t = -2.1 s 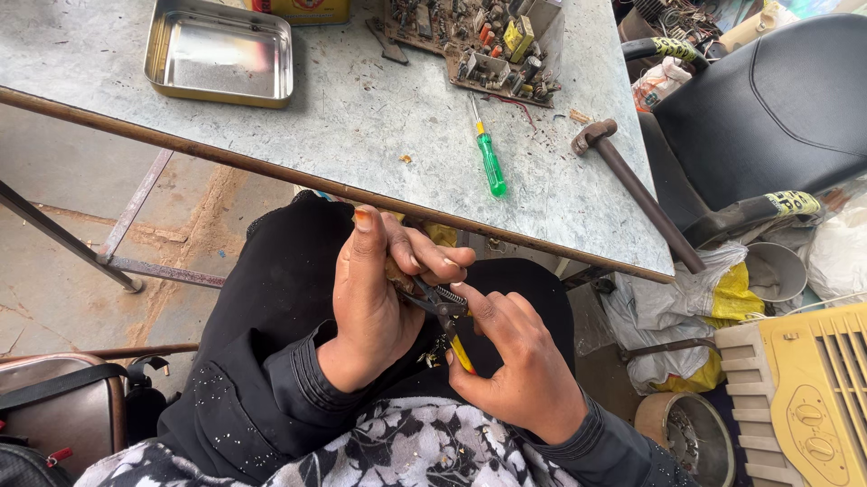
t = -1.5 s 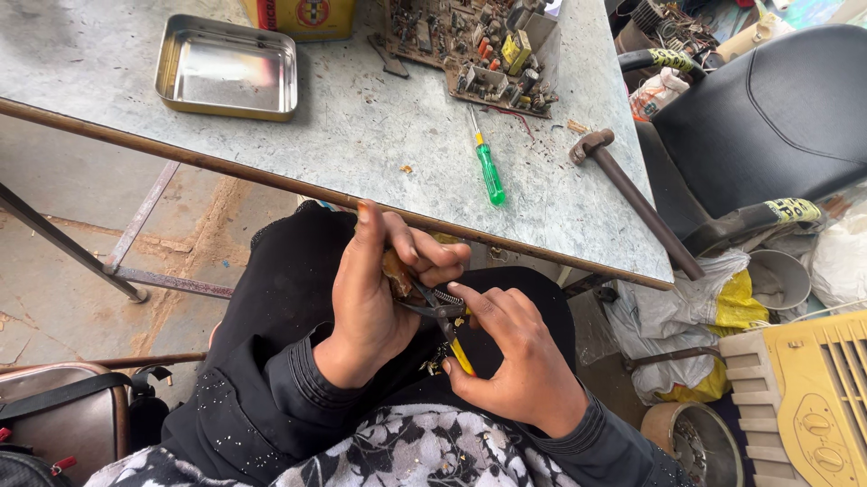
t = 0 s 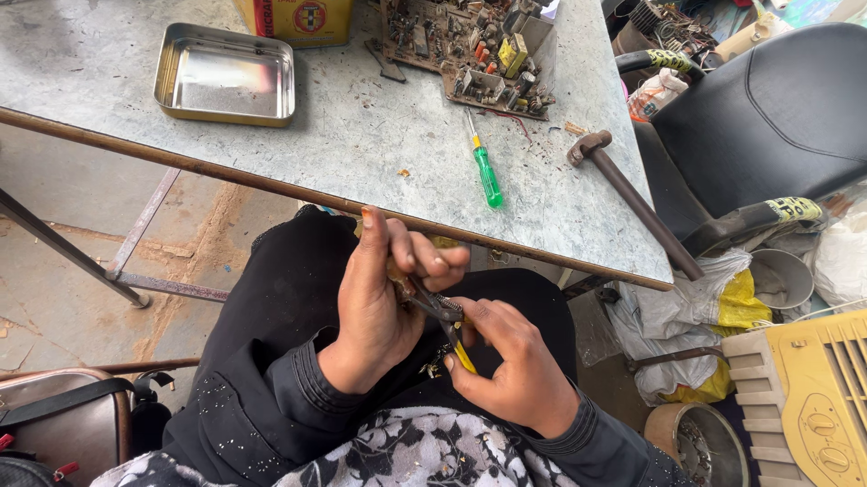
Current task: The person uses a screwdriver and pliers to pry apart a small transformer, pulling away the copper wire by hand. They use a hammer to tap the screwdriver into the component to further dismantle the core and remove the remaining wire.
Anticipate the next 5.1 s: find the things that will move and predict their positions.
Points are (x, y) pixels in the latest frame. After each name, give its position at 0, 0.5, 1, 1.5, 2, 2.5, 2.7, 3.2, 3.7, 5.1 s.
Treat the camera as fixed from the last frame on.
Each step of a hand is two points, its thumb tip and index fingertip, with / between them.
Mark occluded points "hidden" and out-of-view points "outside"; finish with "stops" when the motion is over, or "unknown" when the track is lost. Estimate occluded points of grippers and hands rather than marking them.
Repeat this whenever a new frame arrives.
small copper-wound transformer: (400, 280) (404, 269) (409, 279) (411, 275) (409, 277) (414, 281) (413, 278) (411, 266) (428, 259) (458, 269)
pliers with red and yellow handles: (447, 315) (454, 307) (451, 312) (453, 306) (453, 301) (462, 302) (463, 302) (481, 292) (544, 177) (542, 175)
left hand: (359, 212)/(400, 262) (368, 215)/(423, 238) (373, 227)/(416, 260) (378, 226)/(421, 254) (385, 222)/(417, 244) (384, 219)/(420, 240) (382, 216)/(419, 239) (384, 213)/(415, 236) (406, 221)/(427, 229) (458, 285)/(480, 241)
right hand: (452, 360)/(447, 299) (461, 347)/(463, 282) (455, 351)/(455, 290) (456, 346)/(457, 291) (462, 331)/(471, 285) (469, 327)/(482, 288) (470, 330)/(479, 288) (485, 321)/(498, 276) (530, 182)/(556, 155) (483, 281)/(481, 269)

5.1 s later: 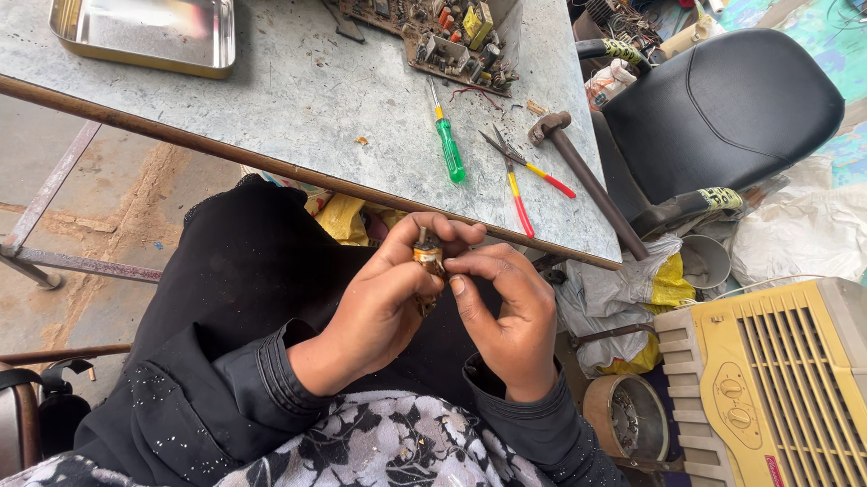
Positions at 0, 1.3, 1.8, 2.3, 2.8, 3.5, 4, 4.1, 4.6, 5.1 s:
small copper-wound transformer: (428, 264) (467, 261) (462, 258) (461, 256) (463, 257) (458, 249) (462, 248) (460, 248) (469, 254) (472, 260)
left hand: (428, 282)/(454, 234) (462, 268)/(474, 224) (455, 261)/(468, 222) (457, 259)/(467, 217) (458, 263)/(468, 217) (456, 261)/(466, 212) (455, 260)/(471, 211) (452, 255)/(468, 210) (469, 275)/(471, 223) (468, 286)/(484, 233)
right hand: (456, 278)/(454, 264) (492, 269)/(489, 261) (482, 272)/(480, 254) (481, 274)/(481, 255) (485, 274)/(484, 261) (455, 296)/(477, 260) (460, 282)/(481, 258) (466, 280)/(481, 256) (488, 270)/(492, 262) (486, 275)/(498, 270)

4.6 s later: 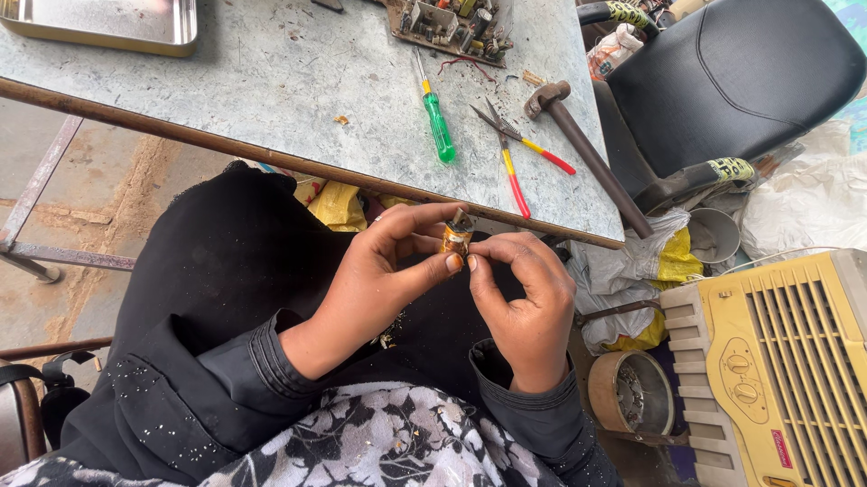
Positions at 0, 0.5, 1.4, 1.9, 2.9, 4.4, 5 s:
small copper-wound transformer: (457, 239) (460, 245) (459, 258) (471, 254) (459, 251) (429, 236) (392, 195)
green-handled screwdriver: (433, 108) (433, 108) (433, 108) (433, 108) (433, 108) (433, 108) (451, 129)
left hand: (457, 261)/(458, 206) (457, 272)/(471, 216) (456, 273)/(465, 211) (465, 281)/(472, 236) (450, 263)/(447, 246) (421, 243)/(447, 219) (385, 203)/(399, 156)
right hand: (477, 255)/(481, 247) (476, 260)/(488, 255) (484, 268)/(484, 236) (494, 250)/(497, 222) (477, 266)/(479, 253) (492, 179)/(509, 143) (447, 140)/(431, 79)

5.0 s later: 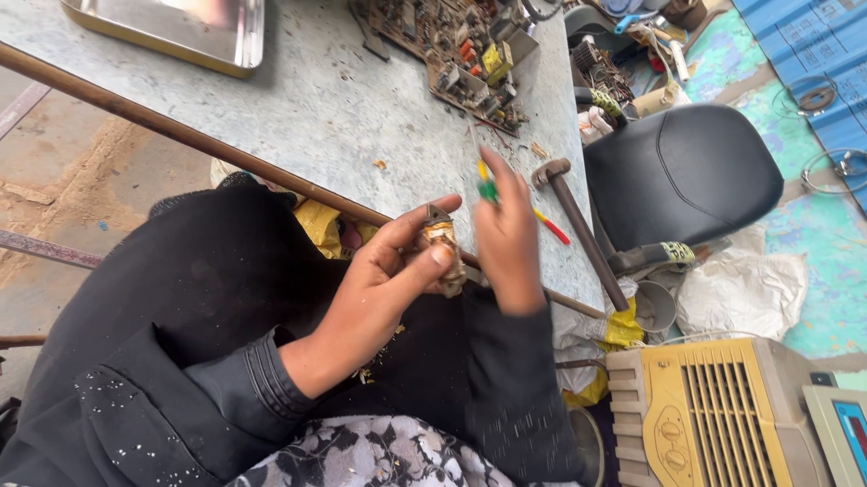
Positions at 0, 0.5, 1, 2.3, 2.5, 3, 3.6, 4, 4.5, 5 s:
small copper-wound transformer: (442, 248) (368, 255) (369, 260) (365, 256) (366, 255) (368, 279) (361, 270) (360, 265) (341, 255) (337, 283)
green-handled screwdriver: (486, 185) (402, 331) (384, 329) (381, 342) (379, 346) (379, 353) (356, 366) (350, 360) (344, 349) (430, 360)
left hand: (438, 257)/(451, 210) (340, 204)/(374, 210) (336, 201)/(375, 221) (321, 199)/(360, 230) (318, 199)/(358, 230) (309, 228)/(355, 251) (289, 209)/(335, 266) (294, 205)/(331, 247) (255, 181)/(308, 227) (225, 202)/(308, 265)
right hand: (489, 199)/(487, 143) (392, 342)/(397, 279) (384, 354)/(382, 293) (379, 355)/(382, 288) (377, 361)/(381, 296) (380, 371)/(379, 299) (359, 387)/(358, 316) (351, 385)/(349, 312) (345, 377)/(344, 300) (428, 382)/(443, 306)

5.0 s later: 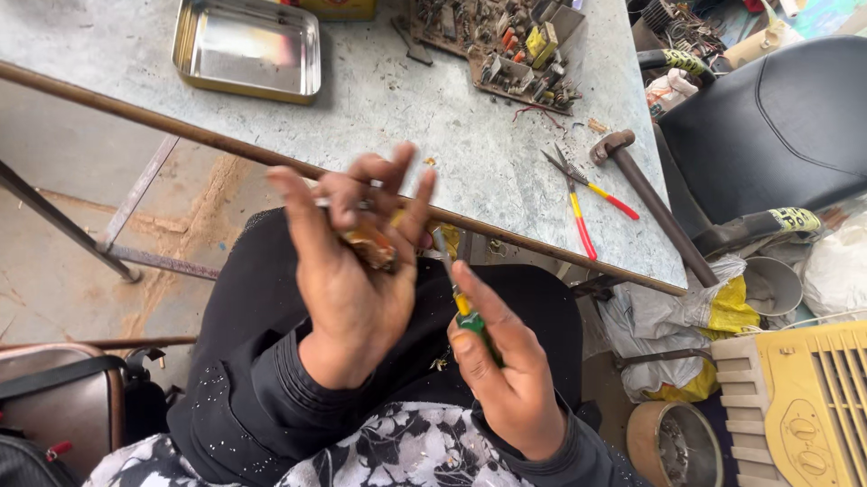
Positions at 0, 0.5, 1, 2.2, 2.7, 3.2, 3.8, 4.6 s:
small copper-wound transformer: (368, 243) (423, 253) (429, 250) (431, 136) (437, 144) (428, 135) (491, 172) (521, 226)
green-handled screwdriver: (469, 319) (475, 326) (472, 328) (432, 232) (549, 159) (534, 144) stops
left hand: (276, 184)/(344, 230) (383, 194)/(428, 214) (393, 198)/(440, 211) (403, 86)/(436, 75) (410, 86)/(447, 81) (403, 88)/(445, 88) (505, 186)/(511, 126) (522, 234)/(540, 207)
right hand: (463, 333)/(471, 265) (463, 337)/(463, 275) (462, 336)/(458, 278) (440, 231)/(437, 178) (578, 140)/(592, 96) (463, 155)/(469, 122) (515, 175)/(513, 170) (578, 223)/(578, 207)

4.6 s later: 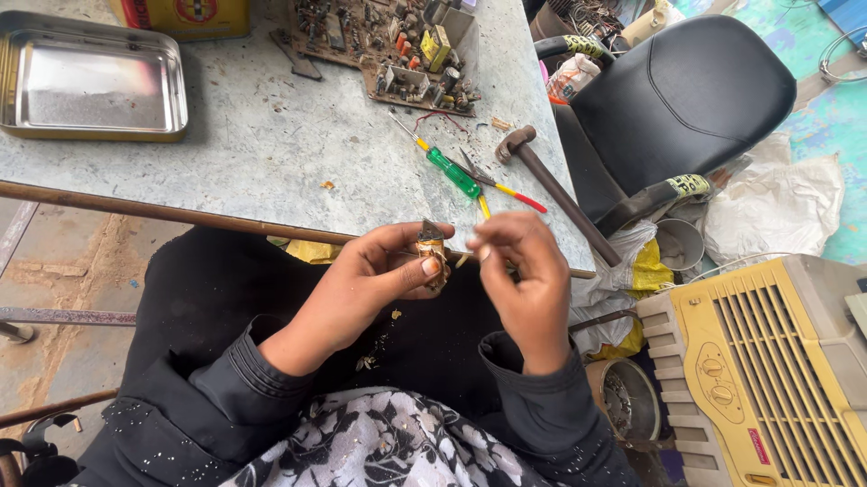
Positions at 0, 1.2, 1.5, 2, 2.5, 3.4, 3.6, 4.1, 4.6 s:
small copper-wound transformer: (432, 254) (458, 318) (449, 296) (471, 297) (467, 298) (457, 289) (456, 291) (441, 278) (456, 280)
left hand: (432, 264)/(450, 231) (462, 327)/(471, 302) (449, 308)/(457, 272) (467, 311)/(472, 277) (464, 315)/(469, 287) (457, 307)/(470, 274) (464, 318)/(469, 270) (449, 293)/(449, 252) (458, 299)/(459, 248)
right hand: (485, 246)/(482, 231) (577, 220)/(586, 220) (500, 300)/(505, 281) (487, 294)/(503, 291) (487, 295)/(498, 292) (475, 293)/(479, 275) (476, 287)/(477, 277) (471, 283)/(472, 268) (469, 279)/(471, 272)

